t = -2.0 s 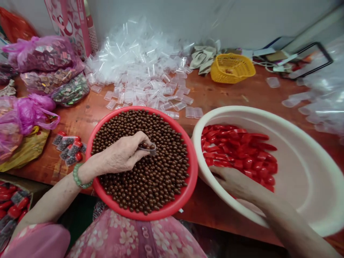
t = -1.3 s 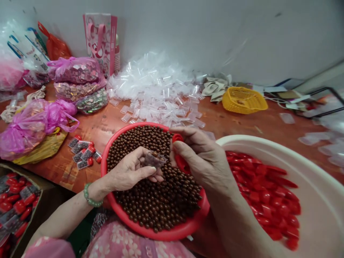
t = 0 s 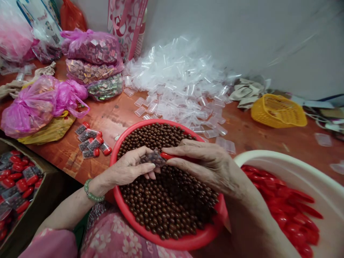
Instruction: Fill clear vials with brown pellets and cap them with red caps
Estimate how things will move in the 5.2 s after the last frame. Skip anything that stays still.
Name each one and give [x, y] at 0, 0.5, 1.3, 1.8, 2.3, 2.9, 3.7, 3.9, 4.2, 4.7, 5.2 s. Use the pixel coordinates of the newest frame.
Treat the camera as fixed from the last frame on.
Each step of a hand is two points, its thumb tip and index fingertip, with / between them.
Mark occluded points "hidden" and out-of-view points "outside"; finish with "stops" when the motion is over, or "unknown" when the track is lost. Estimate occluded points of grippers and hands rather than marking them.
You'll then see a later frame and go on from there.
clear vial of brown pellets: [154, 158] [154, 160] [158, 164] [162, 168] [160, 171] [156, 165] [155, 160] [160, 167] [163, 162] [152, 154] [156, 155]
red cap: [168, 156] [164, 155] [193, 139] [202, 149] [177, 157] [173, 164] [205, 139] [209, 132] [194, 138] [180, 150] [172, 159]
left hand: [161, 165]/[158, 164] [161, 166]/[158, 164] [170, 176]/[163, 168] [174, 180]/[166, 178] [171, 181]/[165, 179] [167, 174]/[165, 172] [168, 172]/[163, 165] [183, 177]/[167, 168] [196, 176]/[180, 152] [177, 162]/[163, 154] [185, 166]/[167, 158]
right hand: [169, 160]/[161, 155] [168, 158]/[160, 155] [188, 147]/[189, 122] [201, 153]/[197, 132] [180, 163]/[171, 151] [180, 168]/[168, 164] [204, 147]/[202, 126] [200, 141]/[204, 121] [189, 140]/[194, 120] [187, 142]/[190, 129] [177, 163]/[163, 150]

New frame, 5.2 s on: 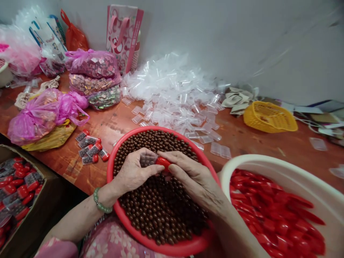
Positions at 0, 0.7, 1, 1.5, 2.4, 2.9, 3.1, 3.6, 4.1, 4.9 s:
clear vial of brown pellets: [148, 159] [152, 164] [151, 165] [152, 164] [152, 172] hidden hidden hidden hidden hidden
red cap: [163, 163] [155, 155] [153, 157] [153, 155] [153, 161] hidden hidden hidden hidden hidden
left hand: [173, 168]/[159, 162] [169, 175]/[165, 170] [172, 177]/[162, 173] [170, 170]/[162, 176] [150, 149]/[155, 162] unknown
right hand: [167, 166]/[155, 155] [160, 156]/[154, 149] [158, 160]/[151, 154] [144, 174]/[151, 150] [145, 174]/[150, 153] [140, 178]/[131, 161] [165, 156]/[162, 141] [171, 126]/[172, 119] [152, 121]/[155, 109] [177, 100]/[176, 100]

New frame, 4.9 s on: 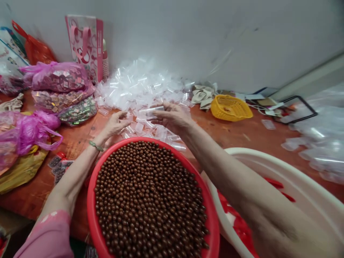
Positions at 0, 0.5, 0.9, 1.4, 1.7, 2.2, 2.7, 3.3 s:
clear vial of brown pellets: hidden [147, 155] [147, 176] [125, 184] [130, 184] [138, 185] [132, 190] [135, 184]
clear vial of brown pellets: [153, 112] [161, 162] [160, 184] [172, 183] [161, 185] [159, 189] [160, 188] [158, 184]
left hand: [131, 123]/[129, 114] [155, 172]/[155, 151] [164, 189]/[157, 171] [125, 192]/[124, 183] [131, 187]/[128, 189] [138, 192]/[141, 185] [140, 205]/[142, 187] [138, 194]/[141, 179]
right hand: [150, 111]/[150, 109] [152, 168]/[150, 154] [154, 198]/[150, 177] [174, 186]/[171, 181] [166, 188]/[162, 186] [154, 197]/[149, 185] [156, 197]/[152, 184] [155, 190]/[151, 184]

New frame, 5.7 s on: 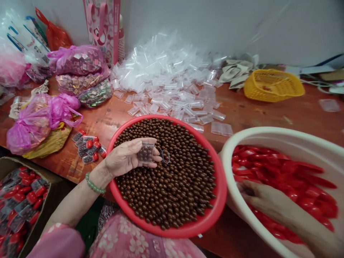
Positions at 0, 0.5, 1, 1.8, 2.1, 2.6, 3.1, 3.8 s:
clear vial of brown pellets: [146, 153] [143, 153] [141, 152] [135, 151] [137, 155] [136, 157] [145, 163] [148, 163]
red cap: hidden hidden hidden [168, 166] [161, 160] [155, 158] [146, 154] [150, 155]
left hand: [145, 146]/[158, 142] [152, 159]/[156, 148] [159, 161]/[158, 151] [153, 154]/[148, 149] [156, 157]/[150, 155] [153, 159]/[155, 155] [168, 171]/[155, 175] [167, 172]/[154, 176]

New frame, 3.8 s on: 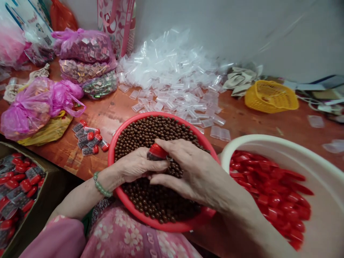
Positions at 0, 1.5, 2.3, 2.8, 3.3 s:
clear vial of brown pellets: [155, 158] [150, 165] [149, 164] [80, 126] hidden
red cap: [158, 150] [151, 151] [149, 150] [85, 122] hidden
left hand: [177, 168]/[160, 171] [161, 159]/[166, 154] [155, 153]/[161, 156] [89, 135]/[87, 128] [136, 146]/[137, 131]
right hand: [150, 174]/[153, 145] [146, 170]/[147, 141] [149, 171]/[152, 140] [166, 162]/[165, 146] [167, 156]/[165, 144]

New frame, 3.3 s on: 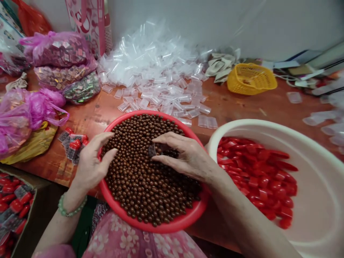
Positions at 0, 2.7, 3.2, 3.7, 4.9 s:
clear vial of brown pellets: [157, 150] [142, 154] [135, 158] [136, 157] [144, 161]
left hand: [120, 152]/[119, 136] [153, 166]/[148, 152] [145, 168]/[144, 156] [150, 167]/[145, 157] [164, 174]/[155, 163]

